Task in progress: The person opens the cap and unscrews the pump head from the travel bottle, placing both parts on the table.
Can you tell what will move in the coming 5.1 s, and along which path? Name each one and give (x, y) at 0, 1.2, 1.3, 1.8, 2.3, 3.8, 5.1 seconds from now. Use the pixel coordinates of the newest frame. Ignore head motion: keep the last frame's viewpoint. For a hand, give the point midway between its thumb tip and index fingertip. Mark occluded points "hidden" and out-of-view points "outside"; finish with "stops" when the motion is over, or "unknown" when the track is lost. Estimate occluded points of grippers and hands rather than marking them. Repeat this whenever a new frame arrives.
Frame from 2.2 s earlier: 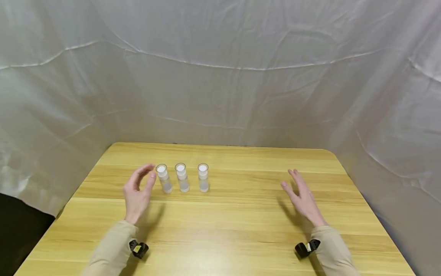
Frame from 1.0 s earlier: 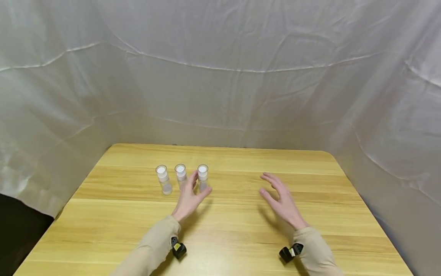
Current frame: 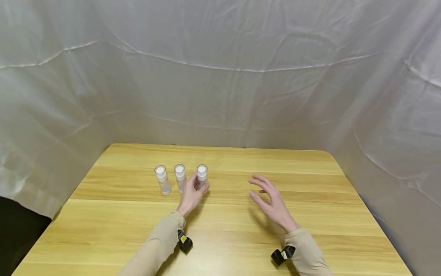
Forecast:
clear travel bottle: (203, 185) (228, 207) (228, 207) (228, 208) (228, 208) (227, 208) hidden
clear plastic cap: (202, 170) (228, 193) (228, 193) (229, 194) (229, 194) (229, 193) (264, 180)
white pump head: (202, 173) (228, 196) (228, 196) (228, 197) (229, 197) (229, 197) hidden
left hand: (208, 179) (234, 204) stops
right hand: (251, 187) (236, 193) (234, 195) (229, 197) (229, 197) (230, 195) (262, 181)

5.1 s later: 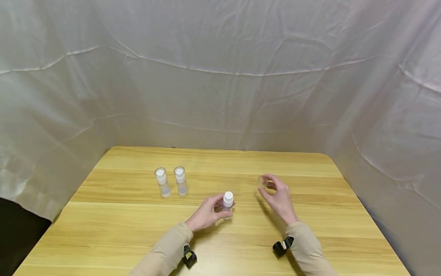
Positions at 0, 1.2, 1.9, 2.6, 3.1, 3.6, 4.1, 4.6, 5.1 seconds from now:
right hand: (261, 183) (264, 188) (263, 185) (236, 187) (227, 196) (227, 198) stops

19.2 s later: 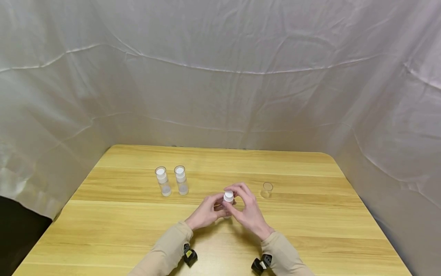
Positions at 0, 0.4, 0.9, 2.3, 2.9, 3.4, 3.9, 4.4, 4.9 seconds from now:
white pump head: (229, 196) (229, 197) (229, 196) (229, 198) (229, 197) (231, 193) (240, 188) stops
right hand: (225, 197) (225, 198) (225, 195) (226, 198) (226, 198) (230, 193) (242, 186) stops

